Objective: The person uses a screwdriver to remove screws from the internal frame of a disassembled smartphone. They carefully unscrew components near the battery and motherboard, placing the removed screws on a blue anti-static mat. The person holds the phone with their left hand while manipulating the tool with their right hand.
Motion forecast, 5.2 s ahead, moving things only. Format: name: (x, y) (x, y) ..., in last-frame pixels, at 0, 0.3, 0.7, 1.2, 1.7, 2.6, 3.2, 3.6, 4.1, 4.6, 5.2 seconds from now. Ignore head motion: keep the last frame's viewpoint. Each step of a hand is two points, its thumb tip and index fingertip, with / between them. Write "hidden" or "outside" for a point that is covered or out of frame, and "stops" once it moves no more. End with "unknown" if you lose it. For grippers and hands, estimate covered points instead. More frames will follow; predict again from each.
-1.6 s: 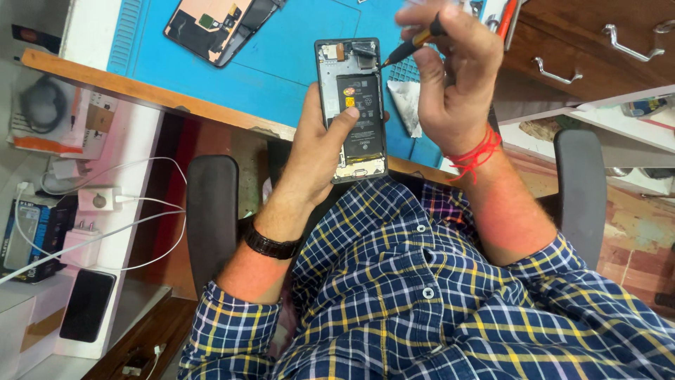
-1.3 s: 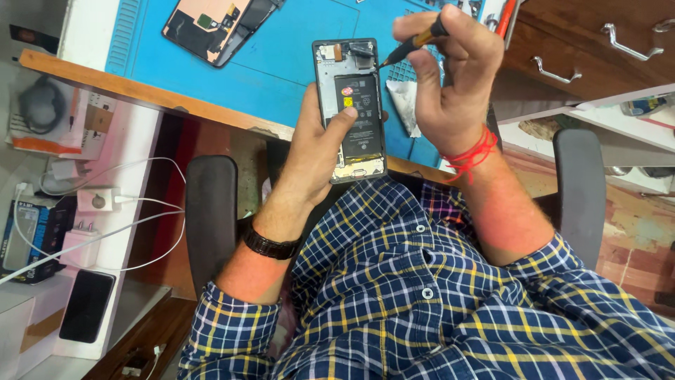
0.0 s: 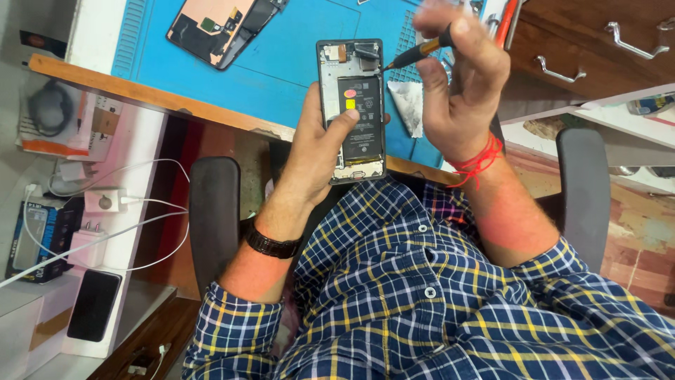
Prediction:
opened smartphone frame with battery: (352, 111) (352, 110) (335, 116) (333, 121) (334, 121) (342, 127) stops
black and orange screwdriver: (420, 51) (419, 52) (428, 22) (409, 31) (412, 29) (388, 34) (380, 33) (380, 33) (379, 32) (381, 37) (351, 68)
left hand: (355, 111)/(352, 84) (355, 110)/(352, 82) (330, 105)/(341, 75) (263, 82)/(334, 64) (266, 81)/(330, 58) (279, 82)/(329, 55) stops
right hand: (413, 62)/(465, 33) (401, 67)/(461, 27) (416, 38)/outside (393, 55)/outside (395, 53)/outside (364, 62)/outside (359, 58)/outside (358, 58)/outside (357, 55)/outside (353, 64)/outside (343, 80)/(371, 42)

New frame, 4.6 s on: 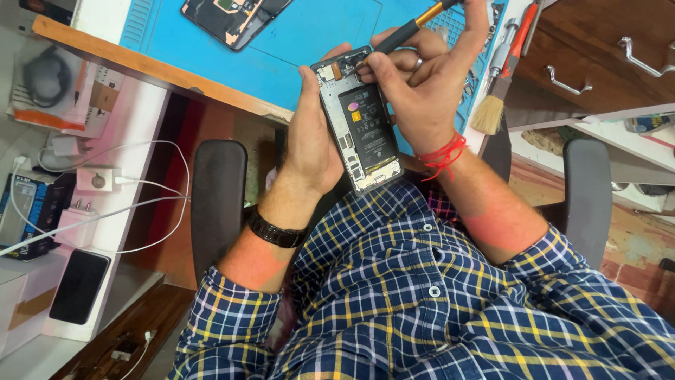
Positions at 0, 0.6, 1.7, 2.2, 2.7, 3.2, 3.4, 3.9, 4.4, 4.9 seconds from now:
black and orange screwdriver: (409, 30) (381, 59) (390, 51) (385, 55) (391, 43) (484, 70) (478, 72) stops
left hand: (298, 68)/(350, 45) (298, 68)/(349, 47) (298, 66)/(354, 47) (301, 65)/(355, 45) (298, 64)/(354, 44) (298, 64)/(352, 43) (298, 64)/(351, 41) (301, 63)/(351, 43) (303, 64)/(353, 42) (305, 63)/(365, 52)
right hand: (377, 56)/outside (368, 71)/(410, 32) (373, 63)/(425, 19) (369, 66)/(415, 29) (394, 52)/(449, 6) (478, 78)/(529, 47) (464, 82)/(516, 51) (461, 87)/(521, 52) stops

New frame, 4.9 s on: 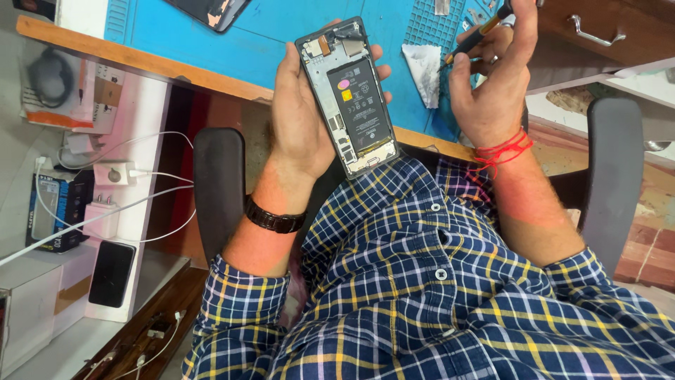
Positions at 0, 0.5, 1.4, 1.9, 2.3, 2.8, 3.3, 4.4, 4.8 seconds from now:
opened smartphone frame with battery: (347, 97) (346, 97) (346, 97) (349, 103) (350, 106) (349, 100) (357, 107) (356, 117) (356, 117)
black and orange screwdriver: (476, 36) (477, 36) (480, 32) (384, 28) outside (373, 86) (373, 108) outside outside
left hand: (285, 45)/(350, 26) (285, 45)/(359, 36) (284, 45)/(360, 37) (287, 32)/(372, 32) (291, 35)/(375, 29) (293, 39)/(364, 40) (310, 50)/(358, 43) (363, 75)/(338, 52) (362, 73)/(338, 49)
right hand: (463, 56)/(524, 8) (463, 55)/(523, 8) (463, 55)/(524, 9) (375, 65)/(381, 34) (361, 19)/(359, 13) (375, 84)/(371, 69) (373, 112)/(360, 62) outside (404, 3)/outside

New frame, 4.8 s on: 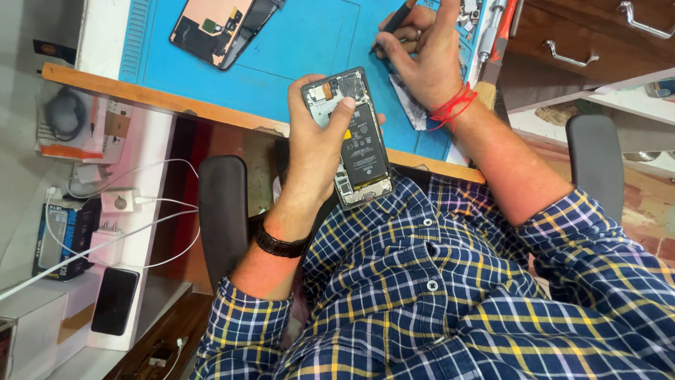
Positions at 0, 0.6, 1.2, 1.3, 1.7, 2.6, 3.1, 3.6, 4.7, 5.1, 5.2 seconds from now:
black and orange screwdriver: (398, 19) (397, 17) (385, 30) (382, 35) (381, 40) (373, 45) (374, 50) hidden hidden hidden hidden
right hand: (386, 35)/outside (389, 28)/(423, 2) (390, 32)/outside (388, 38)/outside (388, 40)/outside (388, 41)/outside (388, 47)/outside (371, 77)/(404, 33) (367, 71)/(415, 17) (377, 67)/(413, 18) (373, 73)/(416, 16)

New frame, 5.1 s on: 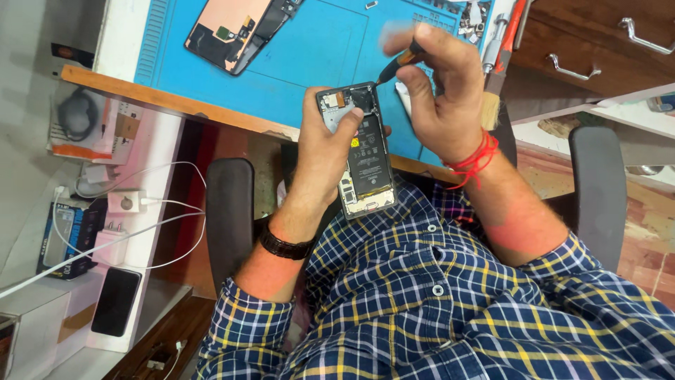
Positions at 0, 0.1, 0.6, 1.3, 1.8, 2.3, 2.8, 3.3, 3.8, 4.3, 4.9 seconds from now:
black and orange screwdriver: hidden hidden hidden (428, 22) (429, 50) stops
pink and yellow toothbrush: hidden hidden hidden hidden outside outside (432, 65) (454, 71) (445, 75) (438, 77) (505, 72)
left hand: (358, 109)/(344, 94) (358, 110)/(344, 96) (356, 109)/(343, 95) (355, 107)/(346, 91) (319, 89)/(352, 79) (315, 90)/(355, 77) (332, 90)/(382, 86) (331, 89)/(381, 93) (331, 89)/(379, 88) (333, 93)/(378, 78) (333, 92)/(383, 77)
right hand: (389, 78)/(428, 32) (385, 83)/(430, 31) (387, 85)/(432, 37) (426, 50)/(426, 9) outside outside (397, 74)/(363, 58) (405, 92)/(368, 78) (399, 94)/(365, 86) (405, 102)/(362, 91) (448, 77)/(425, 61)

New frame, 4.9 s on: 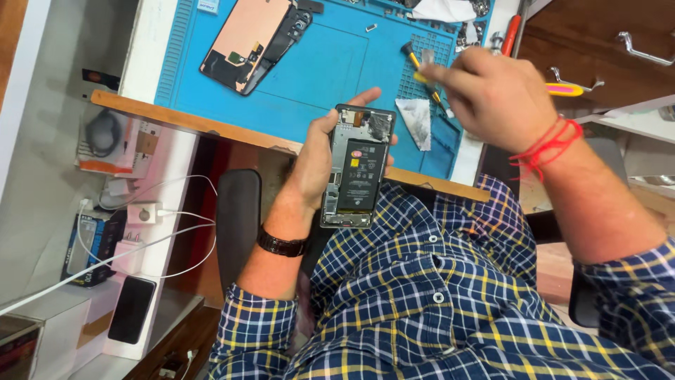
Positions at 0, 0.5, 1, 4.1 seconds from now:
opened smartphone frame with battery: (358, 167) (360, 175) (397, 214) (478, 110)
pink and yellow toothbrush: (498, 83) (433, 34) stops
left hand: (333, 105)/(381, 90) (334, 115)/(387, 104) (359, 132)/(413, 124) unknown
right hand: (446, 89)/(422, 74) (421, 90)/(411, 76) (453, 182)/(441, 127) (506, 131)/(478, 103)

